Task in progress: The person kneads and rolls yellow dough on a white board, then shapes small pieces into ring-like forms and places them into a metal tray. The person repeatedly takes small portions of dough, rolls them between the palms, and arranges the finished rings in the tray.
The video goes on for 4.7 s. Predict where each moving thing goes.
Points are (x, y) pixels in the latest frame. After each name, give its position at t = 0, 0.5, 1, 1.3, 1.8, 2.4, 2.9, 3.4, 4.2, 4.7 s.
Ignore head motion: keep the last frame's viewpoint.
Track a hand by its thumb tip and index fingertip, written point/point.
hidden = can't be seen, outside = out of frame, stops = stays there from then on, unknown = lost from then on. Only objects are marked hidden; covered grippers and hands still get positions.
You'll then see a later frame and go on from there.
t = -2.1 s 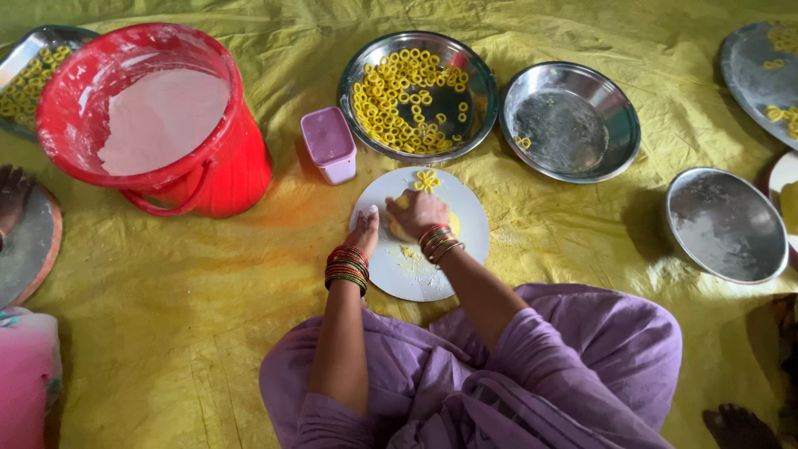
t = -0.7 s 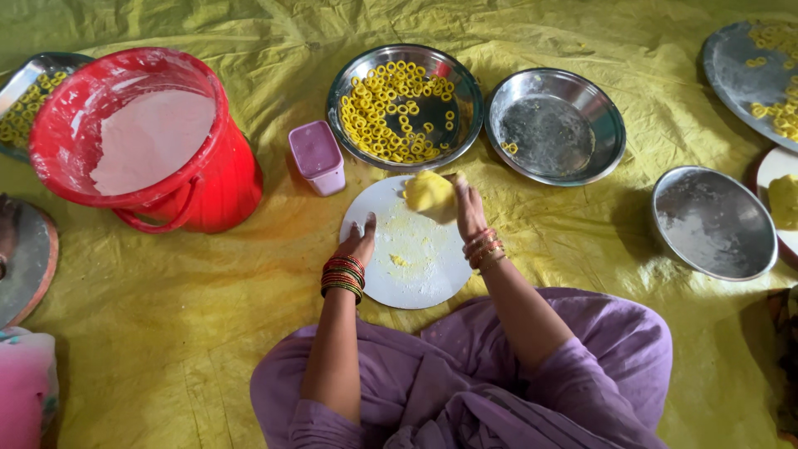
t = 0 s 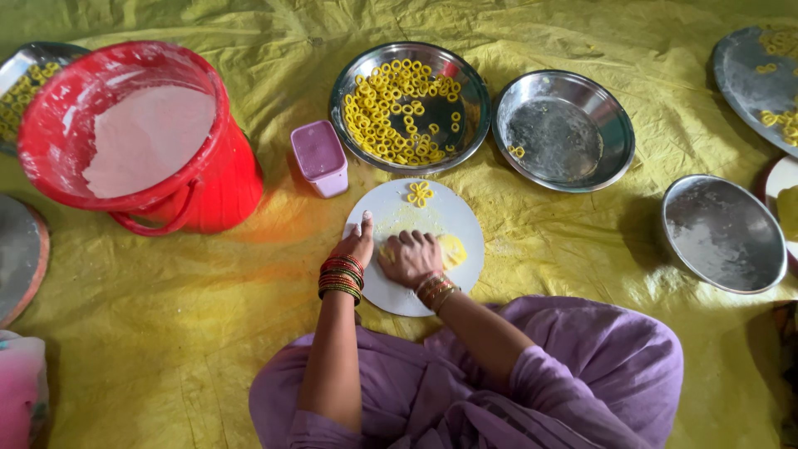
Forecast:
yellow dough lump: (426, 252) (416, 205) (419, 243) (420, 241) (420, 241) (430, 231) (425, 197) (428, 253) (424, 235) (424, 235)
left hand: (367, 214)/(354, 224) (366, 216)/(351, 222) (370, 262)/(344, 213) (410, 312)/(373, 231) (416, 298)/(353, 234) (364, 266)/(349, 220) (355, 245)/(348, 222) (365, 238)/(364, 217) (390, 221)/(385, 191) (391, 222)/(384, 192)
right hand: (376, 256)/(391, 245) (409, 166)/(417, 187) (424, 248)/(423, 237) (477, 201)/(472, 204) (466, 213)/(470, 202) (382, 264)/(397, 210) (363, 180)/(395, 140) (425, 251)/(434, 244) (427, 166)/(416, 169) (429, 154)/(422, 158)

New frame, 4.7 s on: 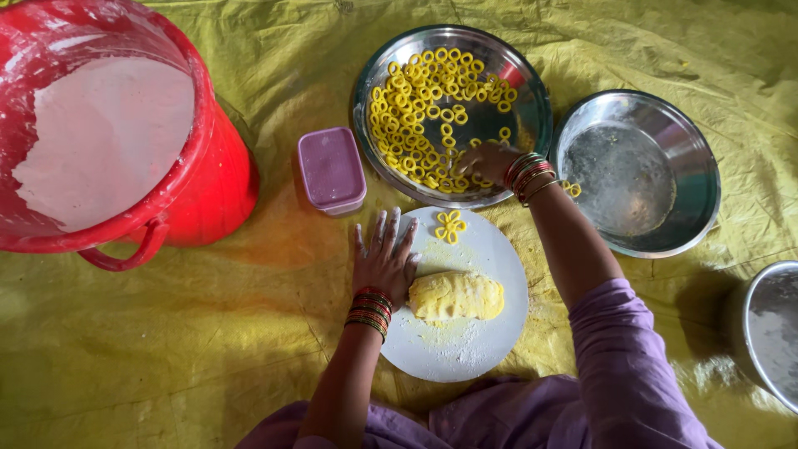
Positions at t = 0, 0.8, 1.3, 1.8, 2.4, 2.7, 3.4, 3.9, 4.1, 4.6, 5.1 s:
right hand: (473, 162)/(463, 165) (481, 146)/(483, 139) (462, 148)/(470, 136) (494, 123)/(499, 108) (485, 119)/(492, 115) (560, 128)/(570, 128) (481, 98)/(485, 84) (592, 109)/(596, 98) (505, 106)/(497, 81) (518, 104)/(500, 102) (482, 132)/(471, 126)

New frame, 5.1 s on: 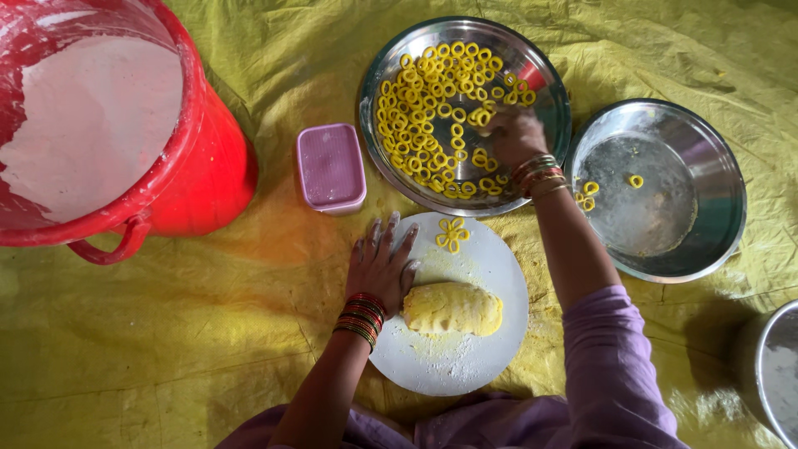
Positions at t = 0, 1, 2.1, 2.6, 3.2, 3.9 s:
yellow dough ring: hidden (547, 105) hidden (648, 223) stops
squashed yellow dough ring: hidden hidden hidden hidden (635, 121) (635, 187)
right hand: (500, 129)/(489, 121) (557, 96)/(556, 91) (588, 135)/(593, 129) (583, 140)/(587, 130) (624, 121)/(630, 108) (432, 95)/(433, 80)

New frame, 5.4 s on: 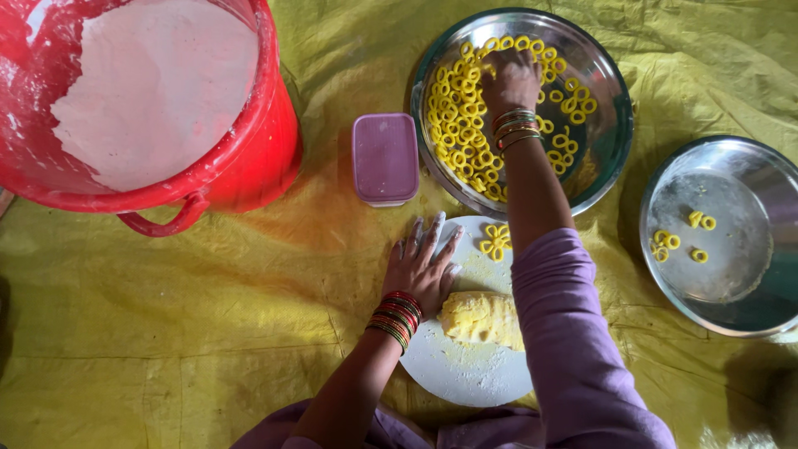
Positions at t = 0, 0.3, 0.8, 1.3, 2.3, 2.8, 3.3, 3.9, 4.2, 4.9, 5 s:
right hand: (485, 76)/(488, 63) (574, 83)/(574, 65) (486, 113)/(458, 80) (507, 113)/(485, 94) (517, 122)/(505, 97) (473, 111)/(455, 81) (522, 110)/(498, 71) (546, 95)/(541, 59) (523, 110)/(513, 75) (531, 103)/(509, 77) (559, 95)/(569, 67)

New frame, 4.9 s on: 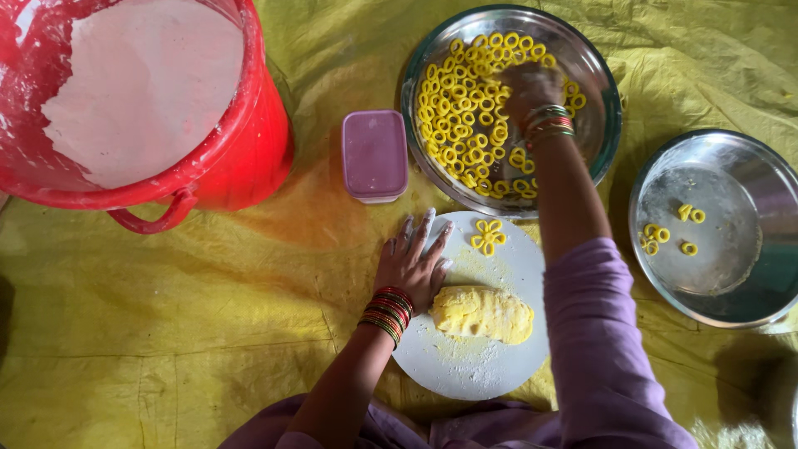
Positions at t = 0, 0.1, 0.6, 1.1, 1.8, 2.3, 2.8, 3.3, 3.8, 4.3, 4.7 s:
right hand: (516, 103)/(494, 78) (543, 95)/(552, 68) (588, 103)/(569, 87) (534, 153)/(518, 146) (527, 134)/(530, 119) (545, 120)/(541, 91) (508, 117)/(496, 81) (542, 95)/(540, 48) (497, 168)/(486, 146) (539, 169)/(530, 148) (549, 166)/(524, 159)

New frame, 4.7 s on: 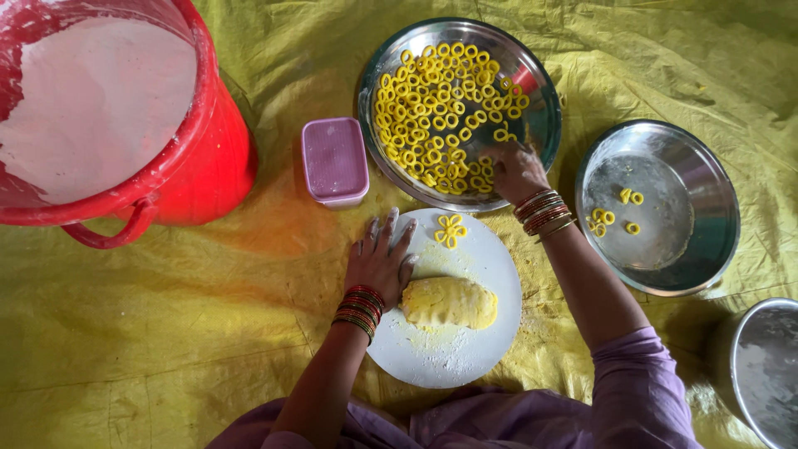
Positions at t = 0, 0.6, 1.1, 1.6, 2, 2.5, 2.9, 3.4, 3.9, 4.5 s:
right hand: (500, 159)/(476, 154) (475, 179)/(457, 179) (540, 131)/(523, 124) (514, 156)/(514, 139) (518, 151)/(515, 137) (507, 152)/(517, 141) (538, 108)/(534, 96) (514, 112)/(504, 89) (500, 104)/(502, 87) (538, 134)/(534, 122)

